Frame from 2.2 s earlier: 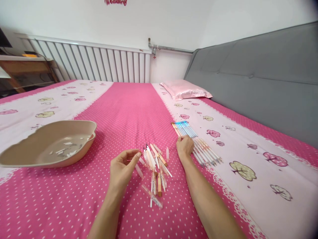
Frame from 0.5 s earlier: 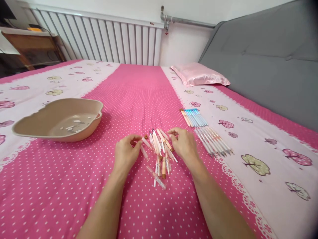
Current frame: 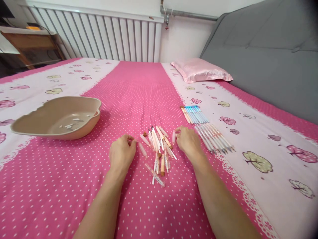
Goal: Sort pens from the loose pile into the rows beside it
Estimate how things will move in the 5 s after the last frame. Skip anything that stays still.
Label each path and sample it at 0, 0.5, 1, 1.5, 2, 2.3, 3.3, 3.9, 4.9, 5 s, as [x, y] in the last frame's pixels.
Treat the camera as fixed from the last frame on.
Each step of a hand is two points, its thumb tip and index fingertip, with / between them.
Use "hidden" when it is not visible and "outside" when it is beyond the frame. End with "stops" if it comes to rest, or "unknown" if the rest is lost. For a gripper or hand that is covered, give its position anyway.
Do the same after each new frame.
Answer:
left hand: [134, 140]/[134, 141] [139, 142]/[134, 148] stops
right hand: [179, 135]/[177, 134] [176, 133]/[174, 133] [171, 138]/[168, 137] [169, 140]/[168, 138] [162, 174]/[163, 158] [166, 168]/[168, 157] [175, 140]/[166, 138] [171, 144]/[171, 149] [166, 153]/[170, 153] [171, 151]/[171, 154]

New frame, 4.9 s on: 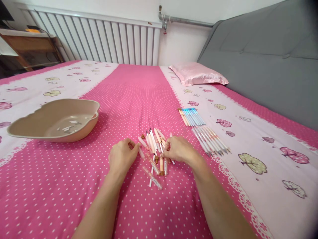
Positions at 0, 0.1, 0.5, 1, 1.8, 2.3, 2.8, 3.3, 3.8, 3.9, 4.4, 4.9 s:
pale pink pen barrel: [161, 134] [161, 134] [161, 134] [161, 134] [161, 135] [157, 127] [149, 138] [144, 135] stops
thin white pen refill: hidden hidden hidden hidden hidden [160, 145] [160, 145] [160, 145] [160, 145] [160, 145] [159, 140] [159, 139]
left hand: [138, 144]/[134, 150] [138, 144]/[133, 150] [139, 144]/[134, 150] [138, 144]/[134, 150] [138, 144]/[134, 149] [141, 139]/[137, 136] [149, 142]/[150, 137] [147, 138]/[146, 141] stops
right hand: [164, 156]/[168, 155] [169, 153]/[169, 156] [173, 144]/[170, 142] [169, 142]/[162, 140] [161, 140]/[158, 137] [165, 129]/[164, 126] [153, 137]/[154, 133] [170, 141]/[167, 141] [163, 154]/[158, 151] [163, 155]/[157, 151] [164, 150]/[159, 152] [159, 140]/[155, 142]

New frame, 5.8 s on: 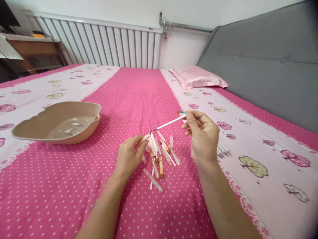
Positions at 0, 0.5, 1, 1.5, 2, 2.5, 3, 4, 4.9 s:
thin white pen refill: [170, 122] [168, 125] [162, 129] [158, 132] [152, 136] [152, 133] [152, 133] [148, 131] [153, 136]
peach pen top with brown end: [165, 147] [165, 147] [165, 147] [165, 147] [165, 147] [165, 147] [164, 146] [165, 125] [167, 126]
left hand: [147, 141]/[147, 139] [148, 141]/[147, 139] [149, 143]/[149, 143] [150, 144]/[149, 146] [150, 144]/[149, 148] [149, 143]/[148, 147] [150, 143]/[147, 149] [147, 141]/[146, 143] [150, 145]/[148, 149]
right hand: [188, 113]/[187, 112] [184, 115]/[183, 114] [175, 119]/[174, 118] [169, 123]/[167, 121] [157, 133]/[154, 130] [167, 139]/[167, 140] [164, 146]/[167, 149] [169, 128]/[164, 123] [173, 120]/[171, 123]

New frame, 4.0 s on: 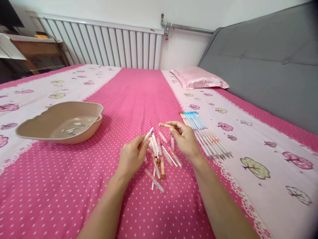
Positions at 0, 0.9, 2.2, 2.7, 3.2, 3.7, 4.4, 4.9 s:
pale pink pen barrel: [146, 137] [150, 141] [152, 142] [151, 143] [154, 146] [152, 153] [150, 161] [150, 161]
thin white pen refill: [150, 131] [155, 136] hidden hidden hidden hidden hidden hidden
peach pen top with brown end: [167, 125] [170, 126] [161, 134] [160, 135] [163, 129] [161, 130] stops
left hand: [149, 142]/[148, 143] [151, 145]/[150, 149] [153, 146]/[154, 146] [153, 146]/[154, 147] [160, 148]/[160, 154] [159, 148]/[164, 151] [156, 149]/[165, 159] [157, 149]/[155, 168]
right hand: [170, 128]/[166, 124] [175, 121]/[173, 123] [166, 126]/[165, 127] [164, 127]/[163, 129] [158, 135]/[156, 133] [157, 138]/[155, 132] [158, 139]/[154, 129] [158, 139]/[154, 132]

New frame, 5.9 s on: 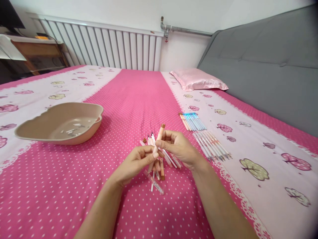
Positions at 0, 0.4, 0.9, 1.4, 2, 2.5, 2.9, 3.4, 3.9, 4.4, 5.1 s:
right hand: [156, 143]/[158, 143] [153, 143]/[158, 144] [159, 141]/[155, 126] [157, 142]/[153, 129] [153, 142]/[153, 131] [157, 143]/[151, 129] [155, 145]/[153, 131] [157, 140]/[150, 129] [156, 144]/[152, 132] [155, 143]/[154, 133] [157, 145]/[153, 134]

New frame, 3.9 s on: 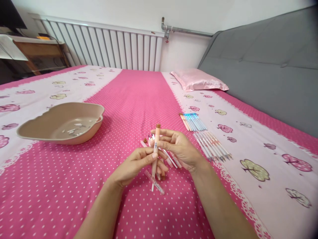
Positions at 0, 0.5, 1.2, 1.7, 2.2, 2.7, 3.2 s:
pale pink pen barrel: [155, 165] [155, 160] [156, 163] [147, 159] [147, 156] [133, 164] [116, 204]
peach pen top with brown end: [157, 133] [159, 133] [160, 133] [148, 129] [146, 127] [126, 137] [105, 172]
small brown pen topper: hidden hidden hidden [159, 161] [157, 163] [178, 153] [189, 211]
left hand: [160, 155]/[166, 163] [165, 154]/[162, 163] [160, 154]/[166, 160] [153, 149]/[151, 150] [152, 144]/[152, 146] [132, 149]/[135, 149] [114, 186]/[119, 186]
right hand: [157, 144]/[153, 132] [156, 143]/[155, 133] [158, 145]/[154, 134] [158, 143]/[155, 137] [161, 167]/[161, 165] [178, 152]/[178, 149] [190, 205]/[190, 197]

